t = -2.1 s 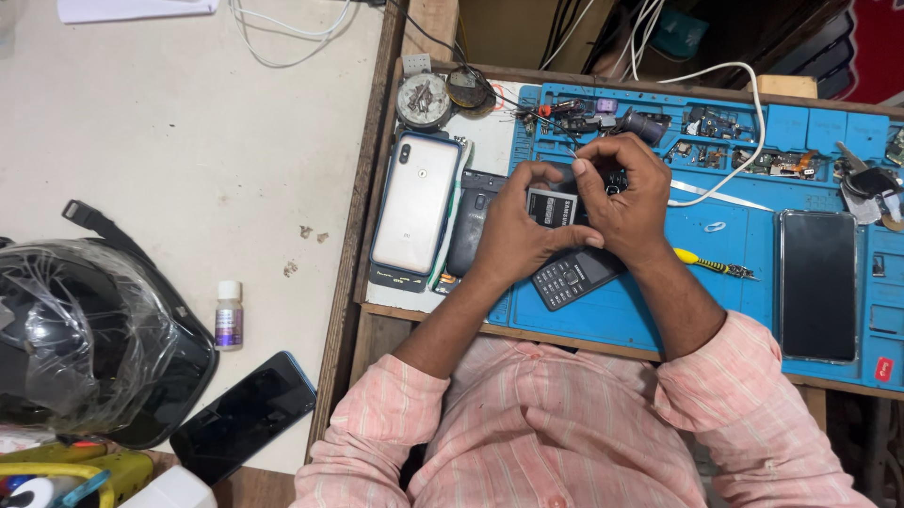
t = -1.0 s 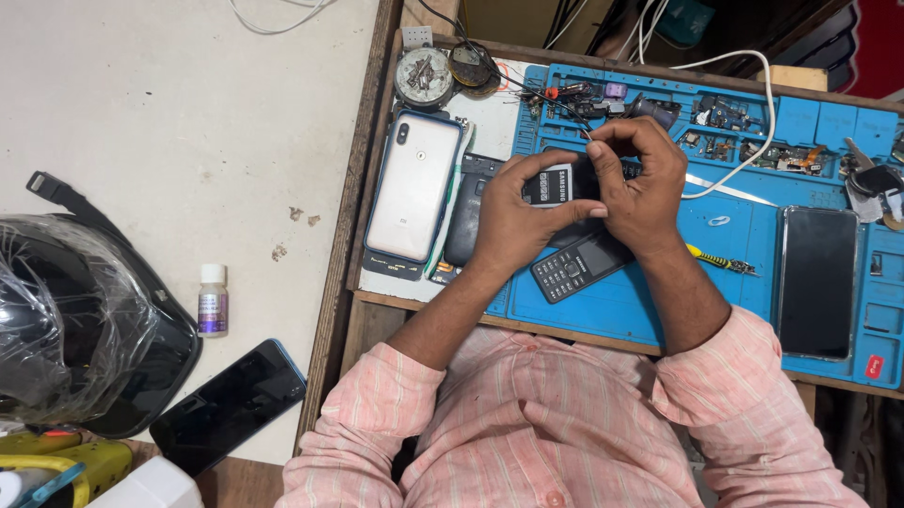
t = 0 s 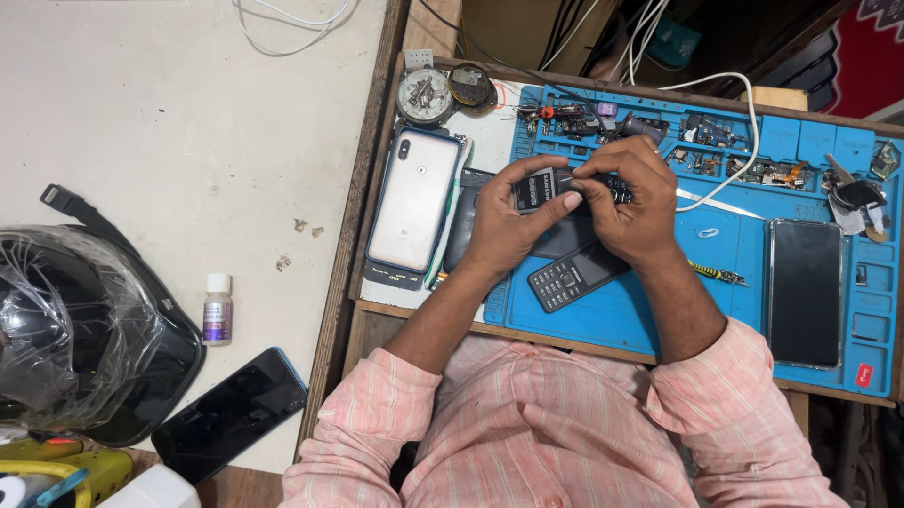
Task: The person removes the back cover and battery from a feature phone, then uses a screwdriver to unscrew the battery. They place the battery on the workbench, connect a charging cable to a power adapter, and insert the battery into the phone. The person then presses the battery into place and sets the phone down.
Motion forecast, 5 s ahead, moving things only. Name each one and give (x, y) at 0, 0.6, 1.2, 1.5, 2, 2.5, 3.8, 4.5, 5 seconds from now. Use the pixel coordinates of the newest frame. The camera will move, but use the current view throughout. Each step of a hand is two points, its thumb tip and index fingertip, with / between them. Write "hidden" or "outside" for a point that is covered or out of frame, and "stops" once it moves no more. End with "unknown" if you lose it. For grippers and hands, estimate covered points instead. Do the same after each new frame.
black Samsung phone battery: (535, 189) (535, 189) (535, 192) (534, 191) (536, 183) (535, 175) (535, 173) (540, 171) (544, 178)
thin black charging wire: (520, 71) (522, 63) (522, 62) (522, 59) (531, 58) (509, 55) stops
left hand: (575, 201)/(566, 165) (572, 197)/(564, 169) (572, 200)/(563, 173) (570, 197)/(563, 172) (558, 178)/(559, 172) (558, 172)/(544, 175) (568, 172)/(542, 152) (560, 167)/(539, 136) (568, 177)/(549, 139)
right hand: (571, 178)/(583, 173) (571, 178)/(581, 175) (573, 178)/(577, 177) (575, 180)/(579, 179) (576, 179)/(580, 177) (576, 187)/(580, 170) (582, 190)/(584, 176) (549, 233)/(554, 160) (561, 223)/(553, 166)

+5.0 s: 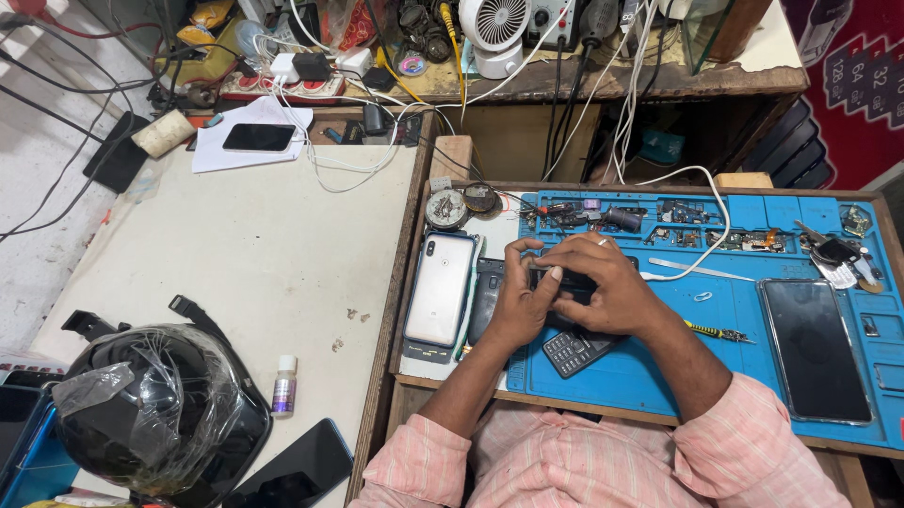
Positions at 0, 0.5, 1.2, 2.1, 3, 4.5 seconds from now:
thin black charging wire: (494, 189) (497, 189) (499, 189) (497, 189) (520, 184) (493, 183)
left hand: (557, 271)/(540, 246) (560, 272)/(548, 247) (564, 274)/(553, 252) (562, 271)/(548, 252) (514, 270)/(503, 255) (553, 273)/(544, 250)
right hand: (557, 307)/(541, 263) (559, 312)/(545, 269) (558, 312)/(547, 269) (553, 309)/(541, 267) (566, 326)/(556, 284) (546, 307)/(538, 264)

